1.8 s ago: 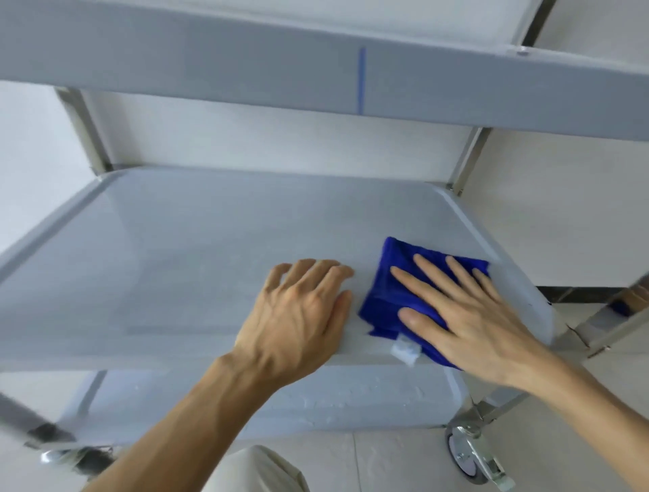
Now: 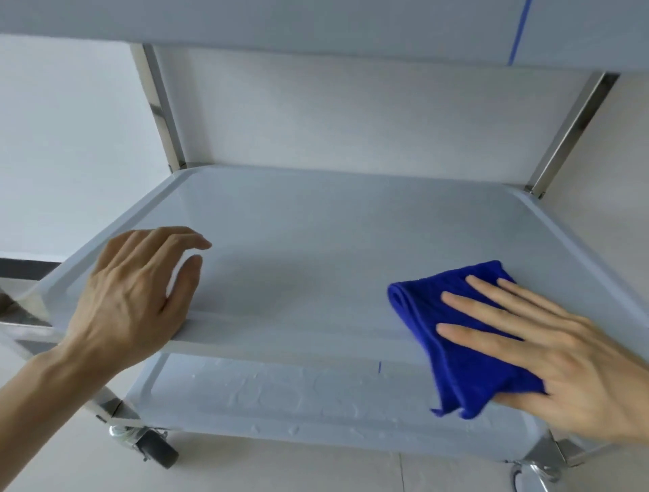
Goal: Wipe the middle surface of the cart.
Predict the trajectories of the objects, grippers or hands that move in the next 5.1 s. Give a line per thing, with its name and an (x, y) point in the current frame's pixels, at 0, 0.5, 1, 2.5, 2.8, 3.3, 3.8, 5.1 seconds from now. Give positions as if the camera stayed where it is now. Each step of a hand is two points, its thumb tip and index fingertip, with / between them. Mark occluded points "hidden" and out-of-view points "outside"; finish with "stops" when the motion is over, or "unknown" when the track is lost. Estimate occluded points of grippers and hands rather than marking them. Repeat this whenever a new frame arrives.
blue cleaning cloth: (467, 335) (566, 415) outside outside (605, 436) outside (602, 476) (477, 428)

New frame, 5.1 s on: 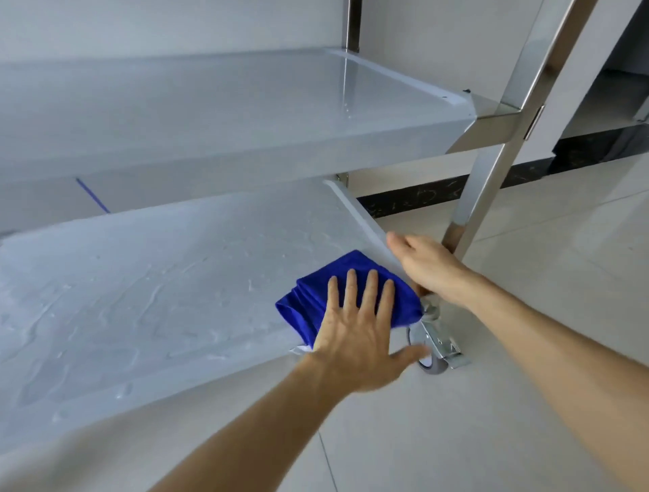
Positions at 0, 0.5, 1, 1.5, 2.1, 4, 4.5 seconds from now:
blue cleaning cloth: (347, 296) (379, 292) (318, 311) (209, 346) (282, 321) outside hidden
left hand: (422, 337)/(387, 281) (387, 326)/(429, 274) (356, 335)/(354, 287) (233, 374)/(247, 328) (308, 349)/(306, 300) outside unknown
right hand: (388, 232)/(387, 261) (382, 208)/(387, 242) (379, 206)/(383, 238) (374, 237)/(385, 264) (340, 271)/(338, 255) (263, 289)/(262, 275) outside/(22, 408)

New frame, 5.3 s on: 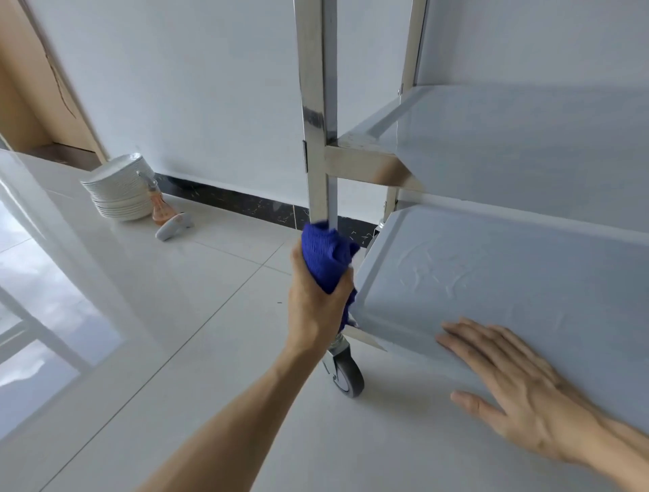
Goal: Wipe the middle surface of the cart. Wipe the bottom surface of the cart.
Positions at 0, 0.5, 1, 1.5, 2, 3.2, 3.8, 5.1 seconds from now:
blue cleaning cloth: (329, 264) (326, 184) (332, 327) (437, 380) (500, 336) (395, 256) (380, 271) (415, 279)
left hand: (347, 274)/(324, 243) (350, 194)/(313, 170) (341, 335)/(336, 296) (438, 359)/(445, 346) (452, 283)/(446, 255) (366, 328)/(368, 334) (355, 350)/(365, 343) (390, 346)/(400, 315)
right hand: (460, 393)/(450, 341) (459, 397)/(449, 342) (458, 397)/(443, 340) (486, 337)/(451, 328) (554, 310)/(550, 301) (386, 248)/(379, 231) (368, 275)/(362, 246) (404, 288)/(398, 258)

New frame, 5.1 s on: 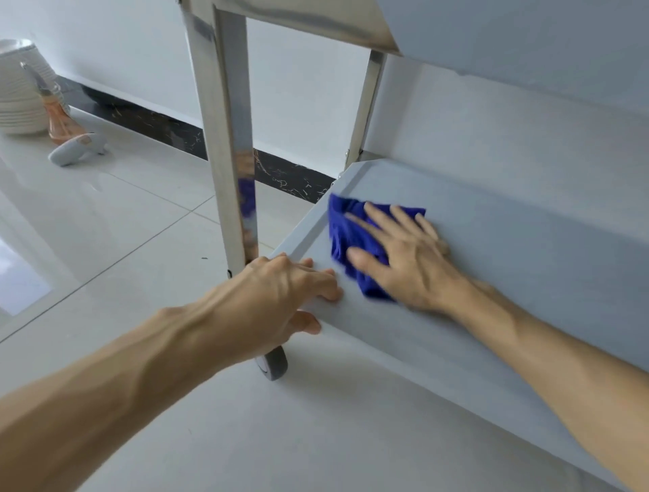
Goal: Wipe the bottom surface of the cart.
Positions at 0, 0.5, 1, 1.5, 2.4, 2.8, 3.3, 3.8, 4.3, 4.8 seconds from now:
blue cleaning cloth: (367, 241) (467, 208) (472, 305) (603, 335) (631, 332) (547, 311) (622, 260) (603, 356) (644, 325) outside
left hand: (322, 323)/(341, 284) (324, 323)/(341, 285) (310, 343)/(333, 299) (520, 331)/(500, 302) (472, 318)/(466, 312) (465, 320)/(460, 309) (476, 318)/(466, 316) (473, 318)/(467, 317) (477, 322)/(472, 318) (501, 331)/(487, 324)
right hand: (352, 251)/(351, 213) (434, 205)/(445, 188) (472, 325)/(453, 274) (598, 346)/(582, 303) (638, 344)/(618, 298) (527, 326)/(515, 277) (591, 240)/(602, 247) (609, 383)/(576, 325) (600, 322)/(608, 289) outside

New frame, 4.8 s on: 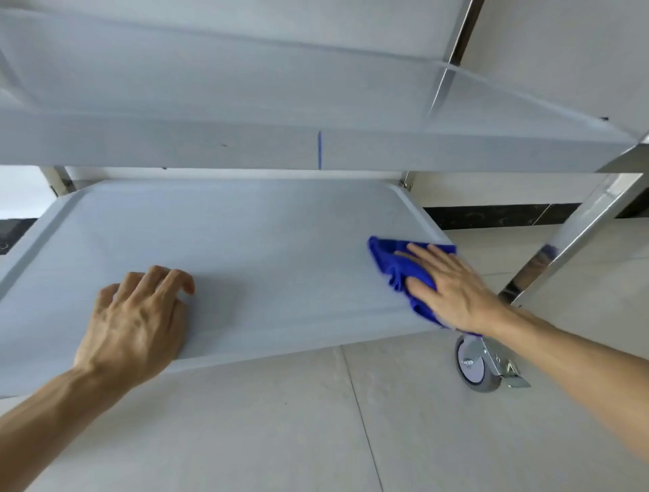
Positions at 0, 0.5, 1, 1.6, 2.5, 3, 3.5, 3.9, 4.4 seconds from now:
blue cleaning cloth: (411, 272) (421, 255) (363, 220) (380, 203) (375, 239) (415, 308) outside outside outside
three-tier steel cart: (274, 107) (274, 107) (274, 107) (274, 107) (274, 107) (274, 107) (274, 107) (281, 106) (276, 124)
left hand: (172, 302)/(184, 298) (331, 294)/(326, 284) (322, 289)/(322, 282) (321, 293)/(321, 281) (315, 287)/(314, 294) (321, 294)/(317, 298) (614, 213)/outside (490, 157)/(543, 112) (470, 253)/(557, 169)
right hand: (411, 279)/(401, 248) (412, 259)/(406, 234) (347, 224)/(343, 206) (364, 179)/(367, 194) (356, 250)/(354, 224) (458, 341)/(409, 312) outside/(640, 311) outside outside

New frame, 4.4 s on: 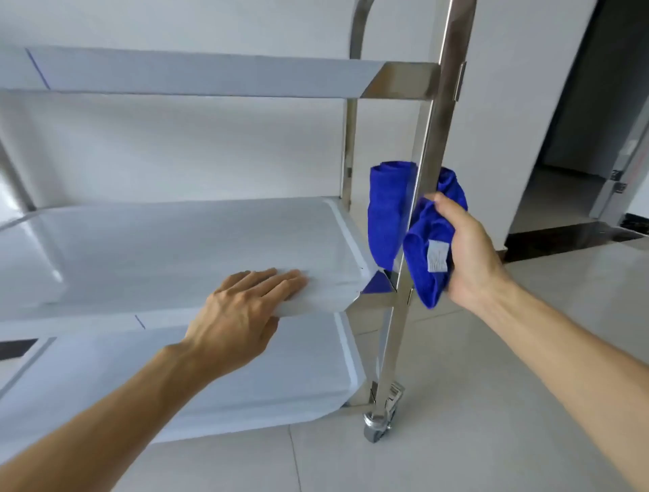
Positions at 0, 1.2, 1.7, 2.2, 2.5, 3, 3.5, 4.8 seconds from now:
blue cleaning cloth: (416, 228) hidden hidden hidden outside hidden (139, 445) (182, 408)
three-tier steel cart: (203, 259) (148, 301) outside outside outside outside outside outside

